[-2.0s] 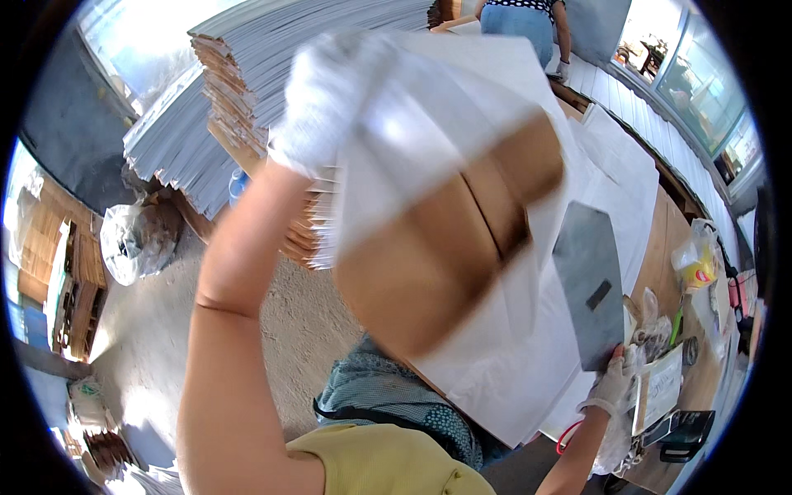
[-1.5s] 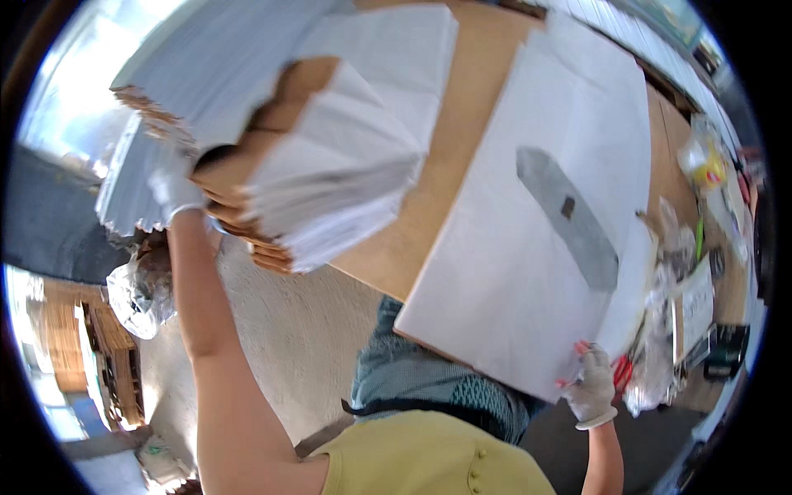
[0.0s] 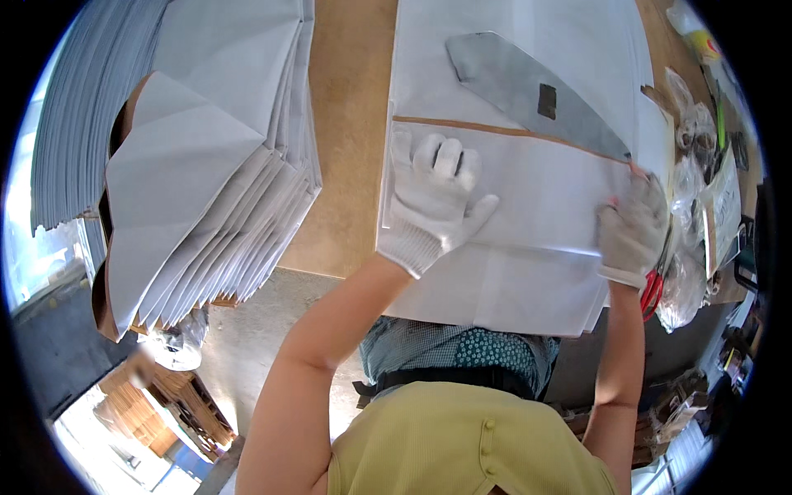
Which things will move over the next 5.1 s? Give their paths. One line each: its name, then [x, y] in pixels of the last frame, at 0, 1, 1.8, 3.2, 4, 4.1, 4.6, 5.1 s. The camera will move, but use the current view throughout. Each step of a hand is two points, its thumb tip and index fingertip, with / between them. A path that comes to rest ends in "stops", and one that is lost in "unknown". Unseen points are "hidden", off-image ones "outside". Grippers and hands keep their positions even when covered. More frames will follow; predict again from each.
white paper sack with brown lining: [507, 186] [518, 203] [501, 188] [489, 199] [504, 206] [506, 207] [503, 203] [513, 165]
left hand: [481, 195]/[467, 161] [507, 226]/[543, 208] [543, 234]/[543, 219] [439, 198]/[444, 164] [454, 206]/[442, 155] [457, 207]/[442, 155] [498, 211]/[485, 152] [478, 228]/[469, 172]
right hand: [606, 194]/[621, 175] [615, 235]/[620, 224] [608, 267]/[610, 247] [530, 219]/[555, 169] [530, 223]/[528, 194] [558, 219]/[559, 192] [485, 332]/[468, 313] [617, 146]/[632, 136]

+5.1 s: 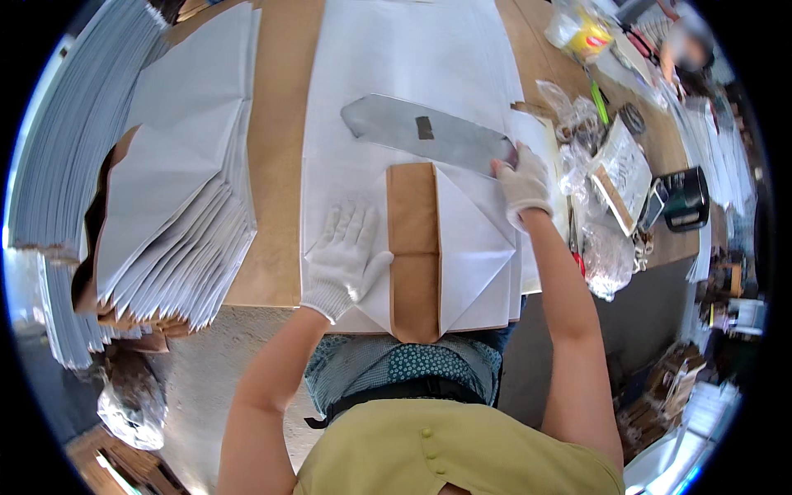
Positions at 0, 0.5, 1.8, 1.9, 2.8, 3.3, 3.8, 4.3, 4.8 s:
grey metal template plate: [427, 131] [441, 252] [407, 253] [408, 241] [328, 253] [328, 253] [404, 253] [475, 144] [415, 151]
white paper sack with brown lining: [415, 204] [407, 200] [412, 223] [411, 223] [409, 217] [416, 209] [403, 165] [299, 184] [160, 150]
left hand: [385, 253]/[369, 208] [339, 282]/[336, 250] [374, 291]/[375, 275] [373, 282]/[374, 254] [391, 278]/[404, 267] [400, 247]/[403, 221] [293, 269]/[301, 260] [192, 143]/[186, 153] [78, 235]/[79, 232]
right hand: [500, 162]/[515, 151] [545, 242]/[541, 226] [482, 282]/[484, 259] [479, 277]/[481, 251] [474, 263]/[469, 234] [420, 240]/[415, 213] [499, 249]/[500, 224] [554, 173]/[550, 163] [515, 223]/[521, 192]

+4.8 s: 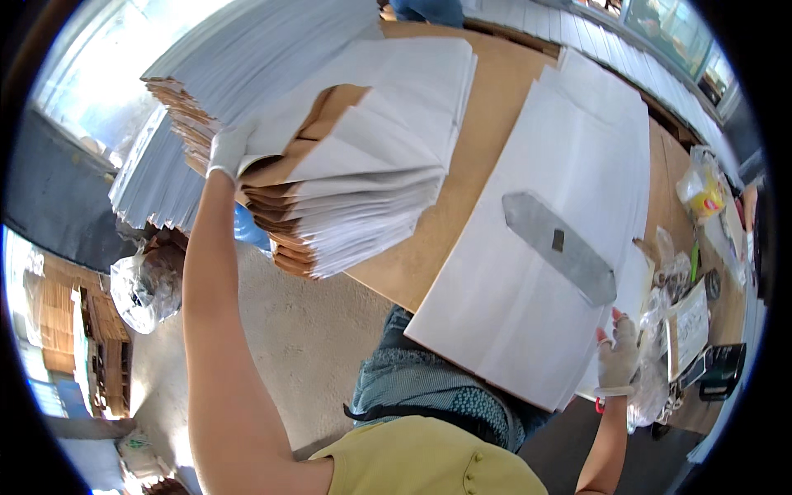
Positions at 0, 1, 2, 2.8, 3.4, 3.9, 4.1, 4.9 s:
white paper sack with brown lining: [359, 118] [421, 119] stops
white paper sack with brown lining: [532, 260] [536, 296] [542, 287] [547, 284] [538, 296] [537, 299] [526, 302] [522, 307]
left hand: [246, 126]/[245, 124] [476, 255]/[457, 267] [522, 283]/[518, 262] [539, 271]/[563, 245] [535, 337]/[559, 316] [535, 341]/[553, 319] [504, 386]/[500, 375] [524, 339]/[529, 328]
right hand: [600, 335]/[616, 312] [622, 320]/[622, 314] [511, 282]/[522, 258] [610, 306]/[618, 298] [604, 315]/[604, 312] [596, 327]/[593, 324] [596, 311]/[596, 300] [568, 362]/[581, 343]

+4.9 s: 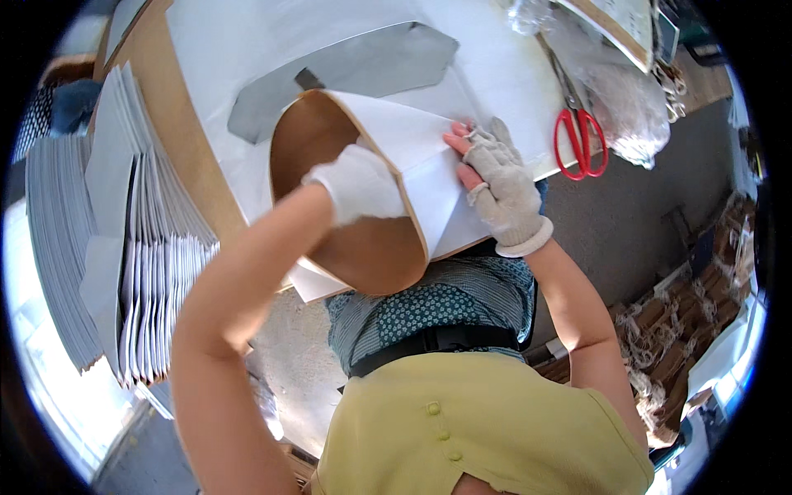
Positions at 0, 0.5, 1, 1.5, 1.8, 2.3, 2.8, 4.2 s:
grey metal template plate: [340, 72] [340, 72] [340, 72] [340, 72] [340, 72] [340, 72] [340, 72] [376, 187]
white paper sack with brown lining: [371, 155] [359, 174] [331, 171] [328, 156] [337, 161] [352, 169] [347, 154] [340, 144]
left hand: [400, 186]/[401, 163] [366, 113]/[351, 119] [239, 195]/[256, 168] [223, 197]/[259, 165] [251, 207]/[282, 169] [307, 197]/[275, 165] [341, 136]/[299, 99] [309, 253]/[288, 226]
right hand: [462, 169]/[451, 134] [433, 230]/[411, 212] [403, 179]/[392, 118] [324, 217]/[309, 190] [309, 206]/[317, 180] [421, 269]/[392, 262] [394, 260]/[368, 253] [500, 121]/[498, 106]

